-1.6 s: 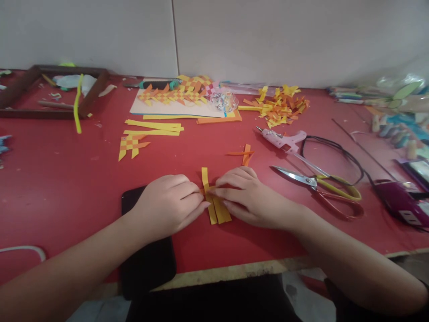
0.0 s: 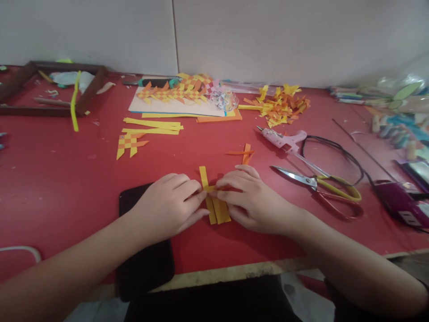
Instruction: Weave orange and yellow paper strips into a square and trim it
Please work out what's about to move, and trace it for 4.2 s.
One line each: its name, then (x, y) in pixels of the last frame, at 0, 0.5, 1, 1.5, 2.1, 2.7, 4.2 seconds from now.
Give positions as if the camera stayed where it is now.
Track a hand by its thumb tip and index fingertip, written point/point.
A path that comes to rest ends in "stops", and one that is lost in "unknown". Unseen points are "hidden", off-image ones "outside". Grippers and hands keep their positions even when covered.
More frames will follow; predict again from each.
left hand: (207, 210)/(203, 196) (207, 212)/(206, 194) (210, 212)/(209, 194) (212, 225)/(213, 198) (212, 231)/(211, 201) (214, 227)/(210, 201) (212, 237)/(214, 199)
right hand: (229, 202)/(211, 198) (229, 198)/(215, 195) (225, 214)/(219, 200) (223, 196)/(218, 196) (223, 186)/(224, 182) (233, 193)/(224, 188) (235, 191)/(224, 190)

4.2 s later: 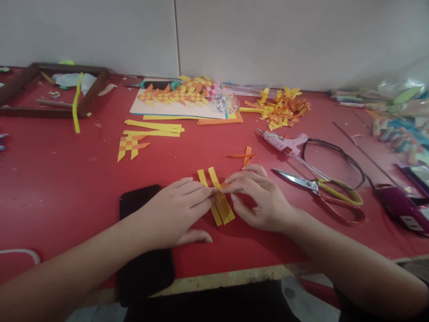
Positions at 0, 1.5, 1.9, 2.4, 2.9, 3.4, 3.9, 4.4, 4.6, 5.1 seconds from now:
long orange paper strip: (240, 156) (240, 156) (240, 156) (240, 156) (240, 156) (240, 156) (240, 156) (240, 156) (240, 156) (238, 196)
pink hot glue gun: (283, 143) (283, 143) (283, 138) (281, 146) (287, 178) (254, 194) (284, 148) (290, 149) (287, 146) (291, 149)
left hand: (213, 241)/(214, 202) (213, 241)/(216, 201) (212, 235)/(218, 198) (202, 205)/(209, 199) (199, 195)/(207, 194) (201, 198)/(207, 197) (201, 197)/(207, 197) (201, 195)/(208, 193) (201, 195)/(209, 191) (214, 217)/(210, 197)
right hand: (236, 195)/(225, 193) (237, 196)/(229, 200) (294, 143)/(284, 137) (297, 150)/(283, 140) (283, 191)/(278, 191) (255, 196)/(253, 196) (282, 161)/(277, 149) (302, 155)/(291, 146) (293, 155)/(279, 145) (248, 177)/(238, 187)

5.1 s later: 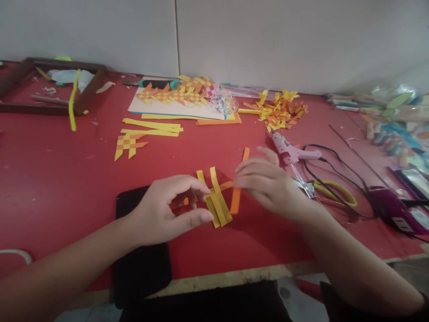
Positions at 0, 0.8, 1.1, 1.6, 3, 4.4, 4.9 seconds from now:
long orange paper strip: (236, 197) (210, 191) (208, 194) (214, 197) (204, 200) (212, 198) (213, 197)
left hand: (211, 217)/(208, 198) (188, 191)/(190, 187) (181, 202)/(185, 201) (198, 204)/(205, 204) (200, 202)/(199, 200) (202, 211)/(205, 204) (205, 214)/(207, 206)
right hand: (246, 178)/(235, 187) (229, 184)/(227, 184) (224, 192)/(220, 193) (220, 198)/(217, 194) (225, 199)/(217, 201) (226, 189)/(219, 186) (226, 189)/(220, 186)

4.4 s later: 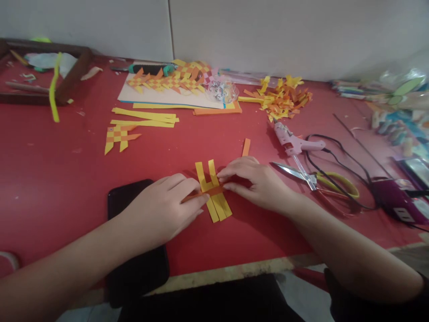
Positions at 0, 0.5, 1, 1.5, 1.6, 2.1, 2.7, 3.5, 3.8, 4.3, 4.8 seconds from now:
left hand: (200, 206)/(203, 198) (203, 209)/(205, 200) (207, 214)/(208, 201) (200, 209)/(208, 201) (199, 209)/(209, 200) (201, 215)/(209, 201) (201, 217)/(209, 201) (205, 224)/(213, 202) (213, 230)/(215, 199) (213, 228)/(215, 200) (211, 227)/(215, 197)
right hand: (225, 183)/(218, 179) (225, 182)/(219, 179) (225, 180)/(218, 178) (227, 182)/(220, 181) (227, 181)/(220, 182) (227, 181)/(218, 182) (228, 184)/(217, 193) (227, 184)/(217, 194) (227, 183)/(217, 193) (224, 177)/(217, 159) (220, 179)/(213, 166)

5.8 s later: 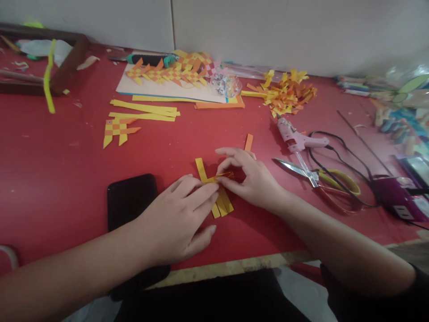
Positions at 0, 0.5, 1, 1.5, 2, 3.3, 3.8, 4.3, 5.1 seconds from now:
long orange paper strip: (220, 180) (223, 182) (221, 187) (212, 188) (215, 190) (223, 183) (218, 188) (218, 187) (206, 193)
pink hot glue gun: (295, 138) (295, 138) (295, 138) (295, 138) (295, 138) (311, 129) (261, 178) (302, 155) (289, 151)
left hand: (213, 223)/(217, 194) (214, 225)/(217, 195) (213, 223)/(218, 194) (210, 217)/(213, 197) (209, 219)/(215, 196) (209, 219)/(221, 195) (209, 219)/(217, 201) (209, 220)/(219, 198) (196, 192)/(196, 193)
right hand: (220, 175)/(215, 160) (235, 179)/(229, 186) (232, 186)/(222, 191) (229, 184)/(226, 193) (229, 184)/(227, 192) (312, 143)/(306, 142) (272, 187)/(279, 187) (301, 161)/(295, 155) (225, 184)/(220, 184)

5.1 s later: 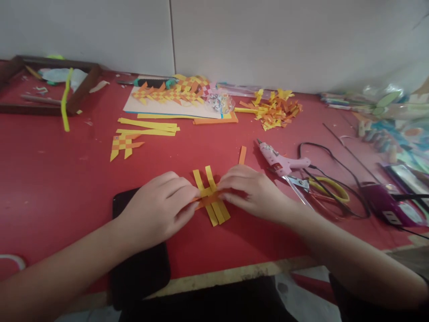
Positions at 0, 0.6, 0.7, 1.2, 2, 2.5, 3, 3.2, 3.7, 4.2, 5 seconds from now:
long orange paper strip: (204, 202) (200, 209) (200, 220) (208, 221) (217, 224) stops
left hand: (195, 201)/(195, 202) (197, 204)/(204, 207) (197, 210)/(207, 214) (205, 212)/(206, 203) (210, 217)/(209, 207) (212, 216)/(210, 207) (215, 222)/(209, 209) (216, 221)/(211, 209) (213, 219)/(209, 208) (214, 221)/(212, 207) (214, 222)/(209, 209)
right hand: (221, 193)/(217, 193) (217, 190)/(213, 193) (218, 189)/(213, 193) (218, 196)/(218, 195) (220, 207)/(213, 199) (222, 207)/(212, 197) (221, 204)/(212, 199) (221, 203)/(211, 199) (221, 204)/(212, 199) (220, 199)/(213, 198) (220, 200)/(213, 196)

